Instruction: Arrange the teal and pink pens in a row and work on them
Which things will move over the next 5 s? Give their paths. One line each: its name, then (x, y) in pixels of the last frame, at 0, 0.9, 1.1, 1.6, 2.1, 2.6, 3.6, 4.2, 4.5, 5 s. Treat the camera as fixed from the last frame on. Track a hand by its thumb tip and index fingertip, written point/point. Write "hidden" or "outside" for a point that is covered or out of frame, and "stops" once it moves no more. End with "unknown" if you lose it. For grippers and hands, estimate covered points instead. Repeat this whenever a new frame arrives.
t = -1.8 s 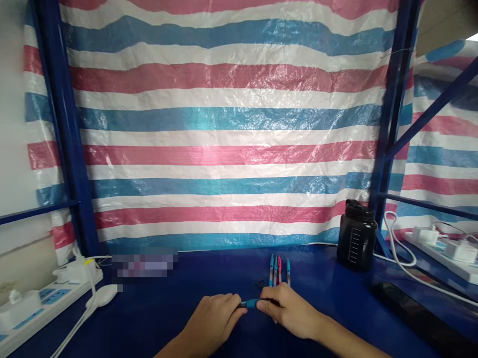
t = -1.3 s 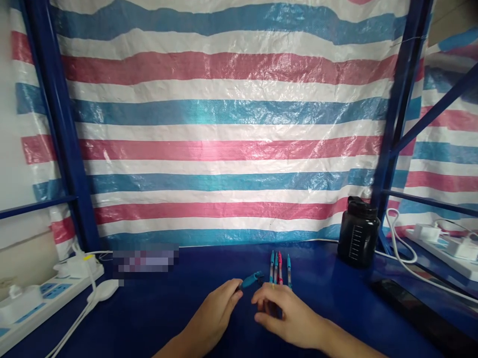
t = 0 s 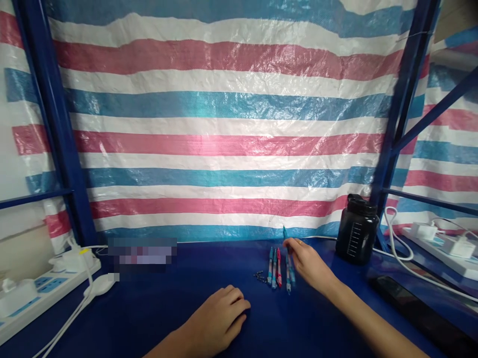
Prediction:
teal pen: (289, 247) (286, 264) (282, 261) (273, 255) (265, 250) (265, 251) (258, 252) (251, 252) (247, 253) (248, 255)
teal pen: (270, 266) (270, 266) (266, 262) (261, 263) (259, 258) (261, 260) (253, 259) (248, 261) (242, 261) (253, 266)
teal pen: (274, 267) (274, 267) (270, 263) (265, 263) (263, 258) (265, 260) (256, 258) (250, 258) (244, 258) (248, 262)
pink pen: (279, 266) (277, 264) (274, 261) (266, 258) (265, 256) (265, 256) (258, 257) (252, 257) (247, 257) (246, 260)
teal pen: (288, 272) (282, 267) (278, 262) (268, 255) (266, 252) (266, 253) (258, 253) (251, 254) (247, 254) (247, 256)
left hand: (242, 315)/(252, 314) (258, 290)/(263, 271) (264, 281)/(268, 272) (263, 286)/(266, 281) (271, 292)/(275, 287) (270, 287)/(271, 286) (267, 287)/(267, 289) (260, 287)/(260, 292) (253, 285)/(254, 290) (251, 284)/(256, 278)
right hand: (294, 250)/(282, 247) (278, 261)/(279, 263) (272, 261)/(274, 259) (260, 264)/(265, 256) (263, 263)/(263, 256) (264, 262)/(263, 253) (264, 270)/(255, 254) (260, 268)/(252, 251) (253, 269)/(244, 252) (259, 256)/(252, 252)

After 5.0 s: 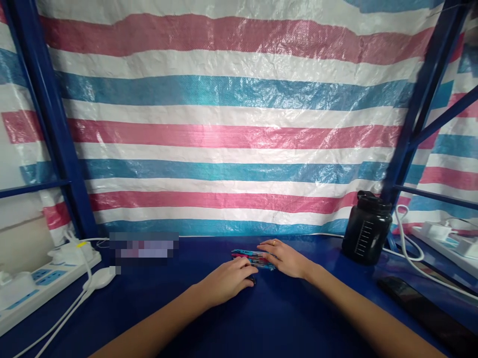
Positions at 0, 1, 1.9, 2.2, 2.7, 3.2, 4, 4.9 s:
teal pen: (258, 266) (253, 264) (252, 268) (251, 267) (249, 268) (250, 268) (250, 268) (250, 271)
left hand: (254, 282)/(259, 276) (231, 277)/(236, 261) (231, 277)/(238, 270) (231, 277)/(239, 270) (231, 277)/(238, 270) (231, 277)/(238, 270) (231, 277)/(237, 271) (233, 275)/(234, 278)
right hand: (263, 253)/(255, 248) (268, 270)/(262, 259) (265, 275)/(258, 256) (265, 280)/(256, 260) (264, 281)/(256, 260) (264, 278)/(256, 258) (260, 281)/(253, 258) (267, 273)/(261, 269)

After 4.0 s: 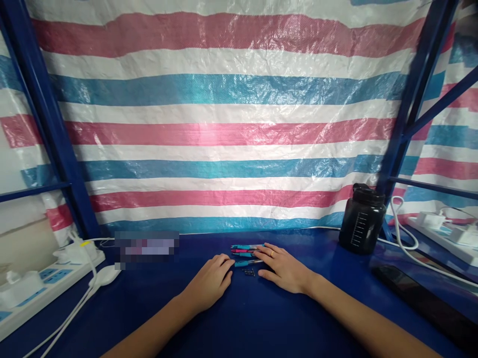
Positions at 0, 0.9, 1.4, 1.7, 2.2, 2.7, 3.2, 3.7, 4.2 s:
left hand: (230, 272)/(237, 266) (232, 270)/(233, 273) (232, 267)/(233, 270) (233, 265)/(235, 267) (233, 270)/(239, 268) (245, 294)/(256, 287) (240, 285)/(250, 283) (240, 285)/(248, 288) (241, 287)/(250, 287)
right hand: (258, 274)/(251, 253) (265, 267)/(260, 264) (266, 265)/(263, 264) (266, 266)/(266, 268) (265, 270)/(265, 271) (264, 271)/(261, 270) (264, 270)/(262, 271) (265, 270)/(262, 271) (261, 280)/(261, 283)

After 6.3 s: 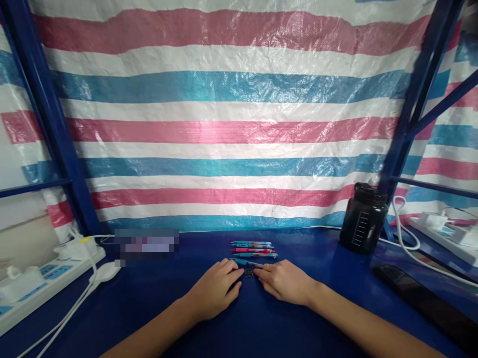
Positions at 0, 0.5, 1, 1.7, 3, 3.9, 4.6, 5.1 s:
left hand: (240, 282)/(248, 276) (240, 282)/(246, 285) (243, 288)/(251, 283) (243, 288)/(252, 282) (245, 287)/(251, 278) (242, 285)/(243, 290) (243, 289)/(252, 286) (242, 285)/(250, 279)
right hand: (262, 280)/(256, 277) (262, 281)/(263, 283) (263, 281)/(254, 277) (263, 280)/(255, 277) (262, 281)/(257, 278) (259, 282)/(261, 285) (263, 287)/(260, 290) (263, 288)/(260, 290)

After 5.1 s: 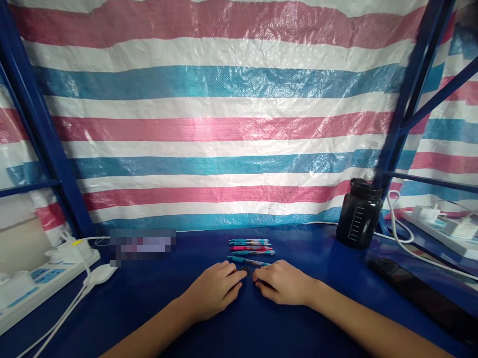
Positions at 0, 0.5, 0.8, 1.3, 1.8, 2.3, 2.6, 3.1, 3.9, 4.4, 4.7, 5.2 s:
left hand: (240, 284)/(248, 277) (241, 285)/(248, 283) (240, 285)/(248, 283) (238, 281)/(243, 280) (233, 274)/(235, 279) (241, 285)/(248, 283) (241, 284)/(249, 281) (240, 283)/(248, 282) (239, 272)/(237, 273) (239, 272)/(235, 273) (236, 275)/(235, 276) (237, 275)/(237, 272)
right hand: (261, 286)/(257, 288) (260, 285)/(257, 286) (260, 285)/(257, 286) (263, 276)/(264, 278) (264, 266)/(266, 267) (263, 267)/(264, 270) (263, 267)/(264, 269) (263, 265)/(262, 264) (256, 273)/(253, 268) (255, 269)/(261, 279) (254, 273)/(261, 279) (254, 271)/(256, 266)

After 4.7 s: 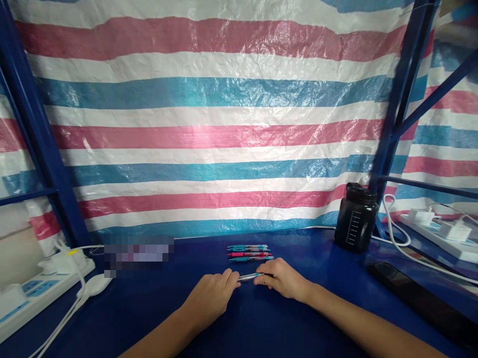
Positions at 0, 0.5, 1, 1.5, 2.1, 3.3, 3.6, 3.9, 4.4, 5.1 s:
right hand: (253, 281)/(261, 288) (253, 279)/(255, 274) (255, 283)/(257, 276) (255, 291)/(257, 285) (256, 291)/(255, 281) (256, 287)/(247, 283) (262, 280)/(260, 280) (254, 286)/(258, 285) (261, 278)/(268, 282) (264, 274)/(273, 282)

